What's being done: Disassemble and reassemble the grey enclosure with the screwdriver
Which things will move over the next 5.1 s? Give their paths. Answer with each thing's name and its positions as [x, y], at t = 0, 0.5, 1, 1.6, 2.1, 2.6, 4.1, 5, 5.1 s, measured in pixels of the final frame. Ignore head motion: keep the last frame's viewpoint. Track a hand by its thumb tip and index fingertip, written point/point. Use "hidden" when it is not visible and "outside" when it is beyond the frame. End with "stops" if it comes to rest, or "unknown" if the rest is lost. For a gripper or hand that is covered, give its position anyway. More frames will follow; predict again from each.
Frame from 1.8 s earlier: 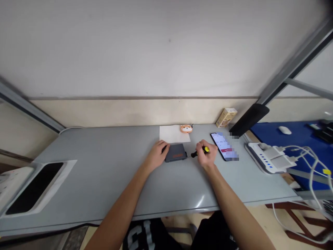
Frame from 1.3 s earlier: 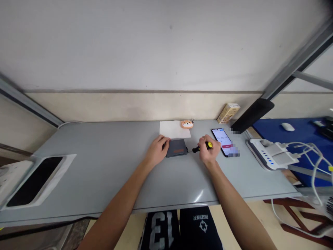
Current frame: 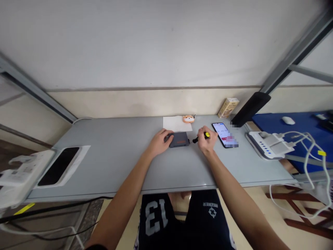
black and yellow screwdriver: [199, 138] [188, 144] [199, 139] [198, 141] [198, 142] [201, 141] [199, 132] stops
left hand: [172, 136]/[174, 134] [173, 138]/[174, 134] [177, 142]/[180, 139] [176, 145]/[184, 142] [170, 141]/[180, 139] [172, 139]/[178, 138] [168, 125]/[168, 125] stops
right hand: [200, 130]/[202, 138] [186, 136]/[188, 145] [200, 130]/[204, 139] [199, 133]/[203, 142] [197, 134]/[203, 143] [202, 132]/[204, 141] [205, 125]/[202, 129] stops

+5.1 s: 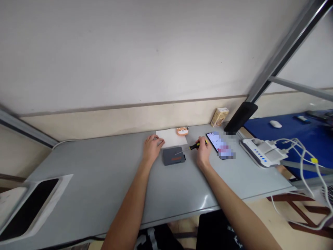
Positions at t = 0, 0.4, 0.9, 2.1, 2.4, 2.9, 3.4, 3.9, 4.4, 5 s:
black and yellow screwdriver: [196, 146] [202, 145] [199, 147] [196, 150] [193, 157] [192, 158] [191, 157] [200, 147] [197, 144] [200, 142]
grey enclosure cover with red logo: [173, 156] [175, 155] [173, 165] [171, 163] [171, 164] stops
left hand: [164, 142]/[164, 141] [172, 151]/[170, 149] [170, 158]/[178, 154] [171, 151]/[181, 153] [171, 151]/[181, 153] [172, 152]/[181, 153] [172, 151]/[181, 153] [183, 157]/[185, 155] [177, 152]/[177, 150] [163, 143]/[163, 142]
right hand: [200, 137]/[198, 143] [207, 137]/[204, 141] [204, 138]/[202, 146] [200, 140]/[199, 149] [193, 145]/[194, 155] [192, 147]/[193, 156] [191, 146]/[193, 155] [206, 138]/[203, 145] [203, 137]/[199, 142] [205, 137]/[203, 140]

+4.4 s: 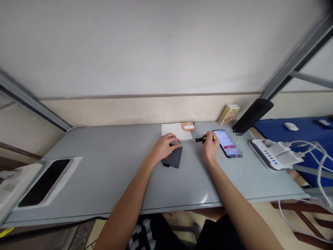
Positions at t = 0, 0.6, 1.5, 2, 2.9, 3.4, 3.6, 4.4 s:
black and yellow screwdriver: [202, 140] [206, 138] [206, 139] [206, 144] [204, 145] [198, 145] [202, 142] [181, 129]
grey enclosure cover with red logo: [173, 156] [173, 156] [176, 158] [175, 153] [181, 150] [190, 150] [195, 149] [193, 150]
left hand: [181, 146]/[181, 144] [167, 136]/[168, 136] [179, 154]/[175, 149] [171, 162]/[171, 147] [181, 159]/[176, 148] [171, 161]/[174, 139] [172, 161]/[174, 138] [182, 158]/[179, 146]
right hand: [209, 132]/[204, 137] [211, 133]/[208, 136] [212, 133]/[209, 136] [212, 134]/[210, 143] [210, 138]/[207, 146] [203, 136]/[202, 143] [209, 134]/[206, 142] [184, 122]/[181, 122]

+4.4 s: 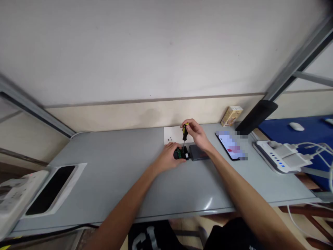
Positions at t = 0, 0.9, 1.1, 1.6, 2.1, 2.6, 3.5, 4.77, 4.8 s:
black and yellow screwdriver: [185, 133] [192, 132] [193, 133] [193, 133] [194, 134] [194, 135] [193, 140] [215, 128] [217, 126]
left hand: [186, 162]/[183, 150] [186, 161]/[182, 153] [186, 160]/[181, 155] [186, 160]/[183, 156] [184, 160]/[183, 156] [185, 161]/[182, 155] [182, 158]/[184, 150] [186, 135]/[185, 135] [186, 135]/[185, 135]
right hand: [187, 127]/[184, 126] [200, 121]/[193, 127] [197, 124]/[195, 129] [198, 124]/[196, 129] [199, 123]/[195, 133] [198, 124]/[195, 134] [194, 129]/[195, 141] [220, 119]/[218, 125] [221, 119]/[218, 125]

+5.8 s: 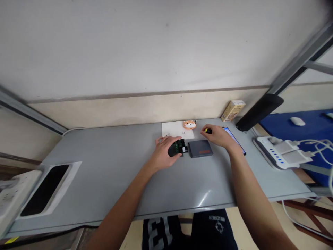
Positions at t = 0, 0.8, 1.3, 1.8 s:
black and yellow screwdriver: [208, 131] [200, 135] [198, 137] [199, 138]
grey enclosure cover with red logo: [200, 148] [197, 147] [194, 147] [193, 148]
green circuit board: [179, 147] [185, 165] stops
left hand: [179, 154]/[181, 140] [177, 149]/[174, 150] [165, 145]/[158, 148] [164, 145]/[159, 148]
right hand: [203, 132]/[203, 133] [196, 144]/[195, 138] [194, 145]/[194, 140] [194, 143]/[194, 143]

